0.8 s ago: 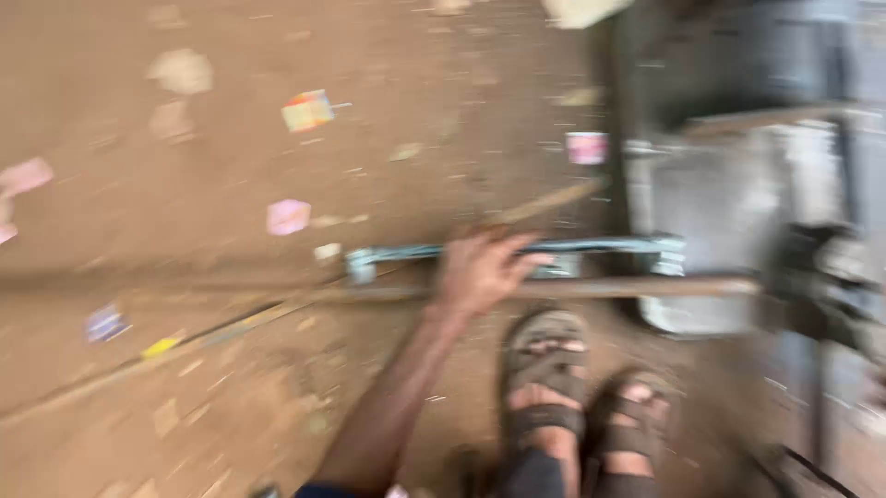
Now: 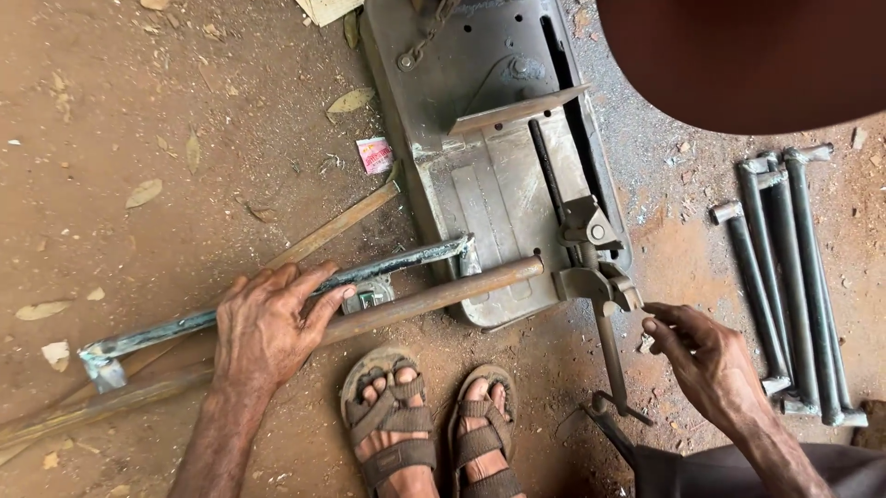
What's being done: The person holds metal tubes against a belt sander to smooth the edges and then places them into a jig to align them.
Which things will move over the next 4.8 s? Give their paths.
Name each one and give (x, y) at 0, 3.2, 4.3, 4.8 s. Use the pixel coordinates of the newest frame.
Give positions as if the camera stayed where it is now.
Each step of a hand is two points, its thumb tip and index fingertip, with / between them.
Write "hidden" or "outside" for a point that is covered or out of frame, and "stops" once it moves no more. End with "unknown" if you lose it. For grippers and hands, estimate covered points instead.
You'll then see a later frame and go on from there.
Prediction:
dark metal tube with welded end sleeves: (280, 299) (720, 310) stops
dark metal tube with welded end sleeves: (755, 297) (755, 297) (755, 297) (723, 325)
left hand: (345, 298)/(329, 267) outside unknown
right hand: (652, 330)/(649, 316) outside/(759, 1) (705, 270)/(704, 273) (646, 288)/(650, 290)

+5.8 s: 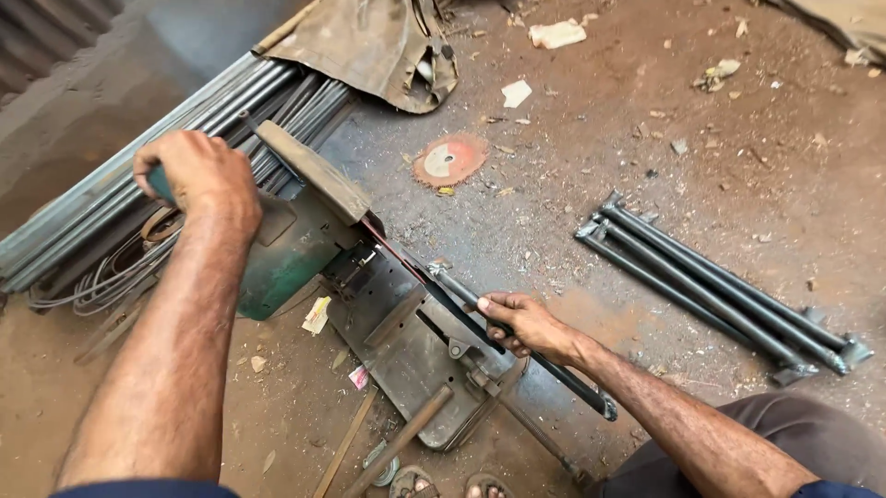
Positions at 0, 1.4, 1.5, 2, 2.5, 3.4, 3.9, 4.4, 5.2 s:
dark metal tube with welded end sleeves: (523, 342) (537, 279) (537, 281) (537, 294) (521, 325) (512, 346) (510, 347) (518, 329) (507, 362)
green chop saw head with red abrasive disc: (287, 231) (314, 229) stops
left hand: (233, 191)/(169, 170) (236, 233)/(179, 213) (252, 244)/(186, 213) (241, 230)/(186, 214) (239, 227)/(188, 212) (234, 229)/(185, 212) (230, 234)/(181, 210) (240, 240)/(192, 217) (234, 224)/(191, 210)
right hand: (485, 304)/(472, 312) (498, 285)/(487, 273) (496, 287)/(485, 274) (488, 292)/(477, 278) (476, 309)/(469, 296) (476, 333)/(470, 303) (478, 335)/(468, 296) (500, 325)/(475, 290) (471, 343)/(466, 314)

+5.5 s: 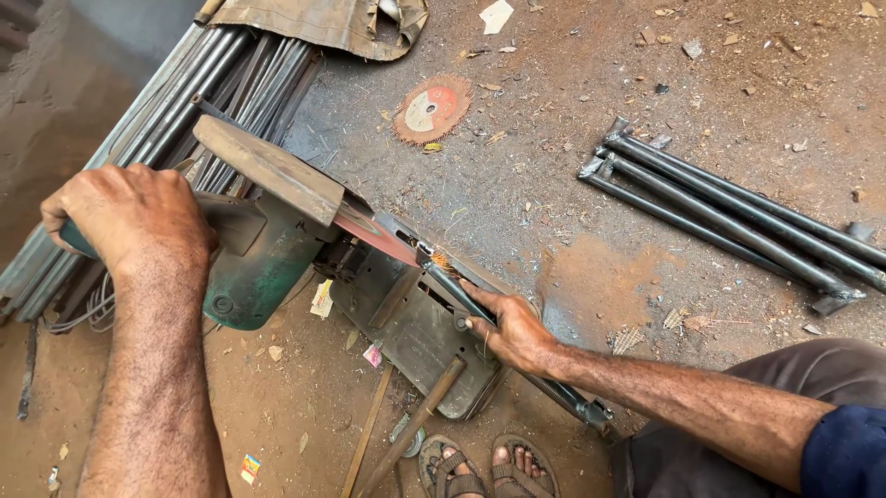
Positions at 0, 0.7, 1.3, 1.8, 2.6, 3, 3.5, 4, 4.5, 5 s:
dark metal tube with welded end sleeves: (508, 335) (513, 333) (510, 331) (515, 329) (512, 328) (513, 331) (512, 324) (515, 324) (528, 268) (536, 229)
right hand: (472, 327)/(463, 287) (475, 325)/(463, 283) (466, 309)/(460, 286) (472, 308)/(465, 290) (470, 319)/(465, 290) (473, 319)/(467, 289) (467, 298)/(465, 275) (475, 289)/(459, 305) (478, 267)/(473, 267) (481, 250)/(477, 239)

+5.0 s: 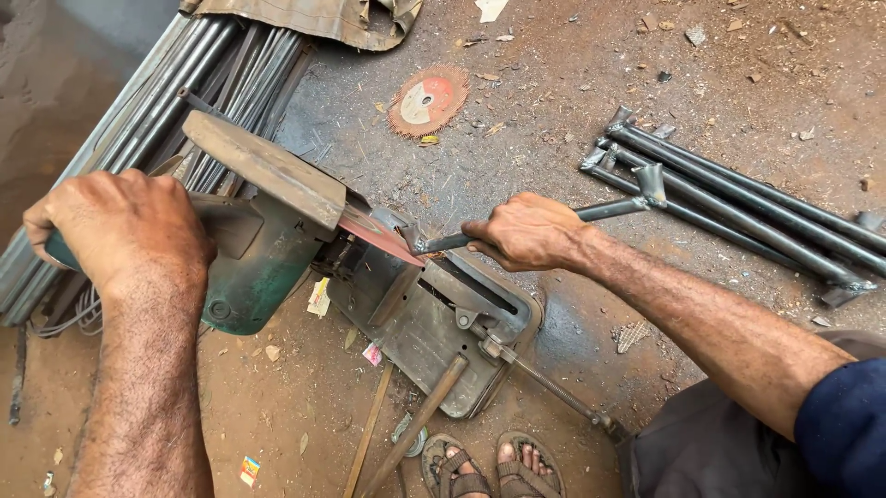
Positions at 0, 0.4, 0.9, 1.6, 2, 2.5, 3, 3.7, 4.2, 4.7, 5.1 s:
dark metal tube with welded end sleeves: (534, 225) (534, 233) (514, 292) (520, 313) (519, 317) (500, 324) (498, 335) (499, 337) (500, 331) (502, 304) (517, 308)
green chop saw head with red abrasive disc: (269, 230) (271, 229) (275, 231) (261, 228) (264, 217) (246, 223) (240, 225) (240, 225) (240, 231) (253, 226) (264, 213)
left hand: (174, 240)/(116, 248) (184, 240)/(131, 247) (183, 242)/(138, 248) (155, 235)/(94, 237) (165, 220)/(101, 212) (171, 239)/(96, 228) (171, 245)/(97, 228) (171, 242)/(99, 228) (168, 252)/(99, 238) (178, 243)/(107, 228) (174, 223)/(115, 215)
right hand: (477, 248)/(474, 236) (474, 250)/(471, 237) (466, 267)/(461, 291) (473, 290)/(470, 290) (470, 299)/(473, 288) (457, 308)/(461, 286) (456, 295)/(446, 314) (450, 308)/(450, 298) (452, 308)/(455, 295) (466, 271)/(472, 290) (466, 289)/(460, 263)

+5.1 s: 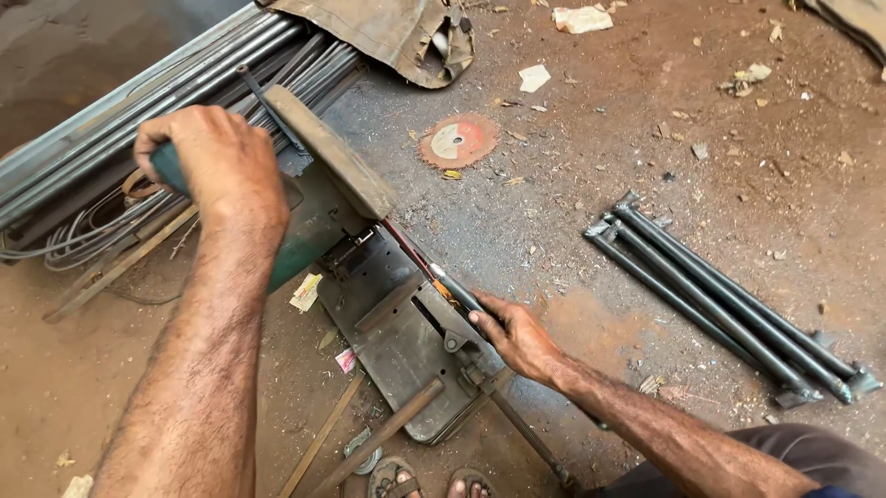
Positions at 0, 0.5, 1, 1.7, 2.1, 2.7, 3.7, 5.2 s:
dark metal tube with welded end sleeves: (515, 346) (516, 326) (547, 283) (561, 260) (566, 251) (535, 296) (526, 345) (535, 332)
green chop saw head with red abrasive disc: (309, 198) (320, 200) (329, 202) (336, 206) stops
left hand: (225, 184)/(178, 161) (236, 179)/(183, 160) (248, 189)/(208, 182) (260, 191)/(224, 181) (258, 188)/(221, 182) (262, 196)/(223, 189) (247, 189)/(205, 172) (260, 194)/(221, 178)
right hand: (472, 317)/(469, 293) (477, 310)/(470, 285) (493, 279)/(483, 264) (514, 265)/(490, 247) (521, 262)/(491, 244) (492, 290)/(481, 275) (483, 316)/(477, 283) (503, 287)/(485, 267)

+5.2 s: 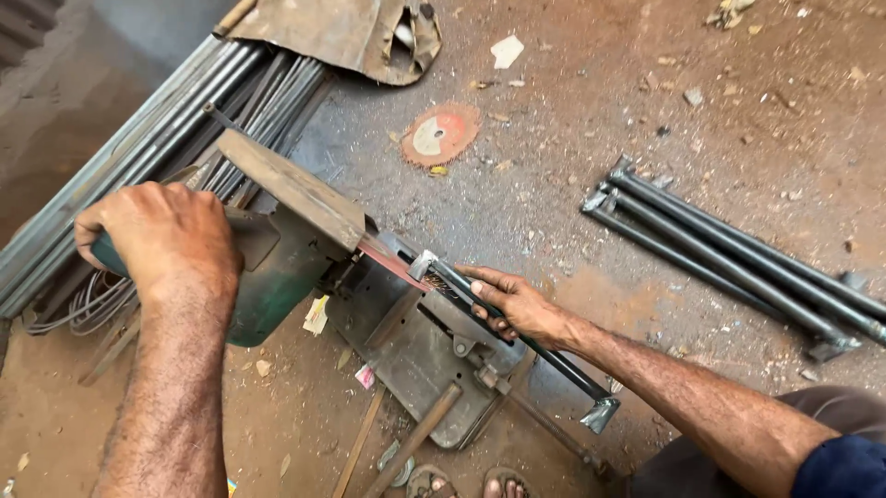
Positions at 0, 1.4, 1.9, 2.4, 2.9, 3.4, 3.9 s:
dark metal tube with welded end sleeves: (515, 331) (537, 314) (511, 204) (496, 184) (487, 179) (491, 189) (492, 246)
green chop saw head with red abrasive disc: (287, 242) (278, 243) (267, 246) (295, 236) stops
left hand: (202, 246)/(155, 239) (187, 257)/(136, 247) (203, 257)/(125, 250) (215, 244)/(160, 249) (214, 249)/(186, 264) (221, 255)/(190, 262) (220, 256)/(165, 233)
right hand: (474, 291)/(456, 271) (499, 299)/(500, 308) (472, 242)/(459, 229) (464, 237)/(451, 233) (454, 232)/(452, 227) (462, 249)/(455, 243) (469, 271)/(462, 275)

